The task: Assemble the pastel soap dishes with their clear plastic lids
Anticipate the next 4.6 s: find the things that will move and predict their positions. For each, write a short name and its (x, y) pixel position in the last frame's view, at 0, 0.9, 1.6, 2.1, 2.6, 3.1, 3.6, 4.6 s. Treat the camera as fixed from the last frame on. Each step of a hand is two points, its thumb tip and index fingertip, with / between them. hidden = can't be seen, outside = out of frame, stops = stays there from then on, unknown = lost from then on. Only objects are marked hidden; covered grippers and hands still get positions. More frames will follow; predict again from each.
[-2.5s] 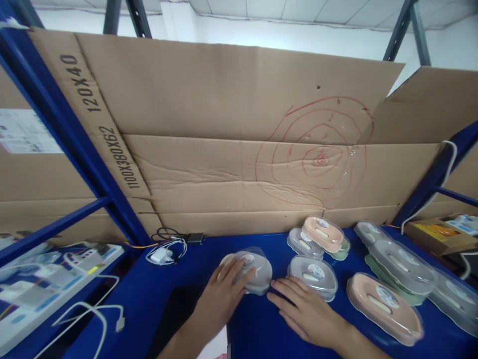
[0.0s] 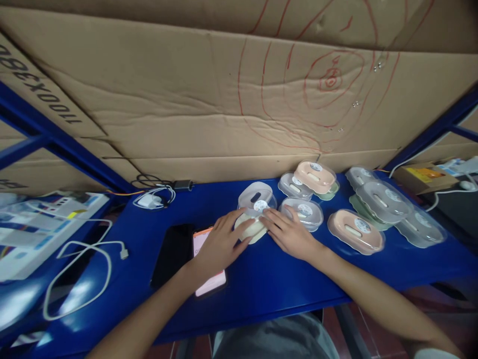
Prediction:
grey soap dish body: (255, 196) (255, 196) (255, 196) (255, 196) (235, 205) (252, 219) (249, 223) (252, 225)
cream soap dish base: (250, 228) (251, 224) (249, 229) (250, 235) (252, 232) (257, 242) (256, 243) (251, 241)
clear plastic lid: (257, 208) (214, 194) (208, 197) (208, 197) (208, 197) (208, 197) (208, 197) (212, 201)
left hand: (248, 235)/(254, 223) (217, 205)/(213, 195) (240, 224)/(247, 208) (234, 223)/(241, 220) (230, 219)/(237, 215) (248, 242)/(254, 239) (244, 248)/(247, 244) (217, 211)/(213, 202)
right hand: (271, 232)/(259, 219) (265, 245)/(253, 236) (263, 250)/(250, 241) (262, 246)/(253, 225) (261, 246)/(253, 224) (269, 241)/(259, 227) (268, 242)/(256, 233) (268, 243)/(257, 234)

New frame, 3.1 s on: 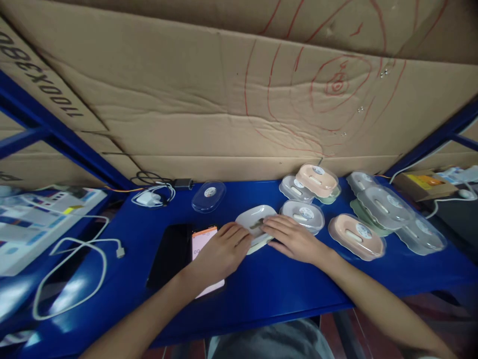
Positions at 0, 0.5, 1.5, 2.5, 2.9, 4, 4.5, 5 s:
grey soap dish body: (255, 221) (251, 225) (253, 227) (255, 230) (257, 228) (226, 207) stops
clear plastic lid: (209, 195) (209, 195) (213, 201) (254, 222) (256, 223) (224, 201) (231, 177) (221, 173)
clear plastic lid: (305, 212) (305, 212) (305, 212) (305, 212) (305, 212) (283, 222) (277, 206) (266, 196)
left hand: (248, 244)/(255, 241) (244, 250)/(247, 246) (217, 211)/(214, 202) (247, 238)/(250, 226) (247, 240)/(253, 228) (224, 214)/(224, 200) (221, 212)/(225, 196) (222, 218)/(227, 200)
right hand: (270, 244)/(259, 229) (268, 245)/(256, 235) (268, 245)/(258, 236) (270, 239)/(259, 222) (271, 240)/(259, 224) (280, 237)/(270, 215) (278, 239)/(271, 221) (279, 234)/(270, 221)

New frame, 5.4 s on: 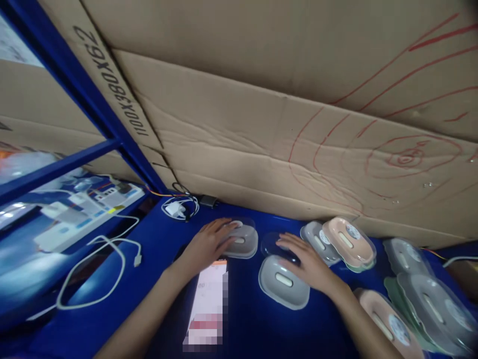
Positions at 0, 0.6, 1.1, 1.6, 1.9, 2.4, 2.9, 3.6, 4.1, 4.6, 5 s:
grey soap dish body: (240, 241) (241, 238) (228, 219) (231, 218) (221, 219) stops
clear plastic lid: (236, 225) (244, 204) stops
grey soap dish body: (284, 281) (279, 277) (274, 248) (274, 242) stops
clear plastic lid: (281, 247) (291, 243) stops
peach soap dish body: (349, 242) (349, 242) (349, 242) (338, 233) (328, 234) (242, 240) (242, 231) (279, 214) (299, 221) stops
cream soap dish base: hidden hidden hidden hidden hidden (242, 239) (238, 234) (252, 239) (253, 234) (251, 238) (251, 238)
clear plastic lid: (352, 233) (352, 233) (352, 233) (344, 232) (339, 228) (261, 227) hidden hidden hidden hidden hidden
grey soap dish body: (319, 242) (319, 242) (319, 242) (319, 242) (319, 242) (319, 242) (319, 242) (319, 242) (319, 241) (324, 242) (248, 247)
cream soap dish base: hidden hidden hidden hidden hidden hidden hidden hidden hidden (331, 263) (328, 242)
clear plastic lid: (323, 236) (323, 236) (323, 236) (323, 236) (323, 236) (323, 236) (323, 236) (323, 236) (320, 237) (330, 240) (257, 249)
left hand: (233, 237)/(240, 223) (241, 253)/(245, 247) (227, 233)/(232, 229) (234, 239)/(237, 238) (238, 248)/(245, 240) (227, 247)/(222, 215) (226, 243)/(219, 214) (246, 254)/(235, 220) (244, 248)/(238, 223) (248, 269)/(250, 240) (244, 267)/(232, 226)
right hand: (281, 260)/(276, 245) (280, 301)/(273, 276) (279, 270)/(265, 264) (333, 245)/(343, 219) (330, 249)/(332, 222) (259, 247)/(258, 213) (251, 249)/(245, 225) (273, 226)/(264, 219) (312, 246)/(313, 218) (319, 257)/(318, 218) (252, 279)/(246, 223)

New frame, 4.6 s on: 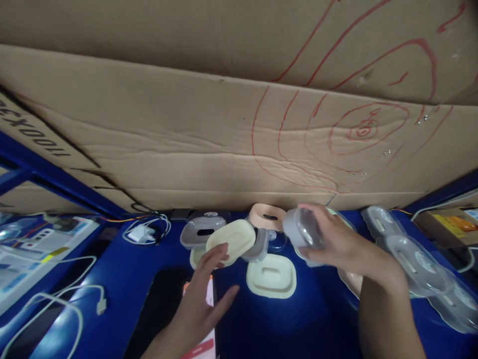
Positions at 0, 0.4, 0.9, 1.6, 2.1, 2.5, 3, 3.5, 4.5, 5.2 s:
grey soap dish body: (303, 232) (216, 265) (218, 233) (213, 220) stops
cream soap dish base: (308, 256) (296, 241) (296, 241) (303, 237) (290, 219) (247, 214) stops
clear plastic lid: (309, 228) (232, 262) (256, 214) (278, 214) stops
green soap dish body: (341, 218) (341, 218) (341, 218) (341, 218) (341, 218) (341, 218) (313, 236) (305, 232) (302, 242) (302, 242)
clear plastic lid: (334, 220) (334, 220) (334, 220) (334, 220) (334, 220) (334, 220) (316, 228) (326, 225) stops
peach soap dish body: (351, 279) (351, 279) (351, 279) (351, 279) (351, 279) (351, 279) (351, 279) (351, 279) (356, 284) (273, 320)
clear plastic lid: (377, 281) (377, 281) (377, 281) (377, 281) (377, 281) (377, 281) (377, 281) (377, 281) (362, 278) (296, 316)
left hand: (232, 282)/(227, 250) (223, 283)/(205, 241) (210, 248)/(194, 228) (217, 253)/(213, 230) (220, 257)/(220, 237) (221, 258)/(222, 239) (223, 263)/(229, 248) (226, 266)/(232, 255) (238, 280)/(246, 274) outside/(261, 278)
right hand: (302, 248)/(294, 208) (234, 294)/(215, 236) (258, 229)/(242, 215) (299, 252)/(298, 243) (305, 241)/(300, 233) (290, 224)/(288, 209) (314, 238)/(321, 223) (305, 244)/(306, 233) (361, 307)/(357, 282) outside/(295, 299)

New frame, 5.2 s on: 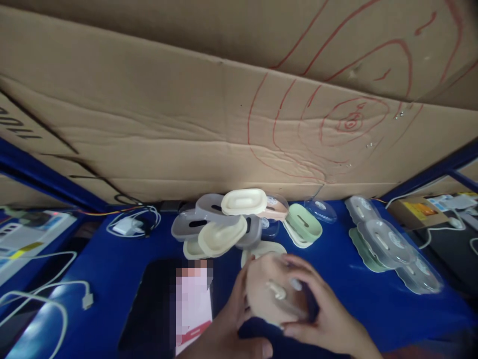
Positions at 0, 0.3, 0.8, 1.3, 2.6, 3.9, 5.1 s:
peach soap dish body: (272, 290) (244, 283) (248, 275) (284, 236) (308, 197) stops
cream soap dish base: (276, 290) (247, 281) (250, 273) (245, 279) (299, 210) (313, 214) (313, 214)
clear plastic lid: (292, 285) (297, 228) (321, 240) stops
grey soap dish body: (386, 242) (386, 242) (386, 242) (386, 242) (386, 242) (258, 279) (252, 282)
clear plastic lid: (394, 238) (394, 238) (394, 238) (394, 238) (394, 238) (265, 271) (294, 269)
left hand: (266, 344)/(257, 261) (247, 320)/(259, 272) (251, 300)/(250, 258) (251, 305)/(244, 253) (246, 287)/(250, 254) (248, 315)/(242, 247) (244, 300)/(244, 249)
right hand: (290, 330)/(289, 277) (292, 253)/(299, 226) (284, 265)/(280, 241) (298, 258)/(293, 247) (312, 230)/(311, 220) (277, 304)/(278, 275) (270, 311)/(257, 293)

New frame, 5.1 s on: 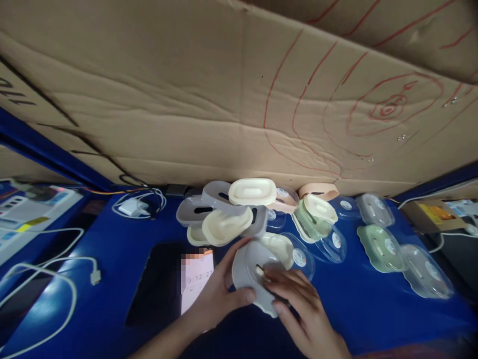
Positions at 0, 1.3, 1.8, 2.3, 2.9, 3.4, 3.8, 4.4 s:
grey soap dish body: (258, 273) (290, 234) stops
cream soap dish base: (261, 273) (301, 213) (298, 205) stops
green soap dish body: (381, 248) (381, 248) (376, 244) (347, 254) (264, 282) (230, 235) (239, 239) (223, 229)
cream soap dish base: hidden hidden hidden hidden (262, 270) (233, 230) (238, 236) (235, 260)
clear plastic lid: (388, 244) (388, 244) (382, 241) (346, 248) (267, 263) (263, 174) (264, 185) (264, 185)
left hand: (251, 293)/(250, 240) (254, 308)/(253, 243) (260, 314)/(270, 282) (261, 318)/(274, 284) (243, 308)/(245, 236) (209, 249)/(222, 230) (210, 254)/(221, 225) (233, 267)/(225, 222)
right hand: (276, 304)/(264, 286) (304, 237)/(299, 228) (370, 249)/(389, 236) unknown

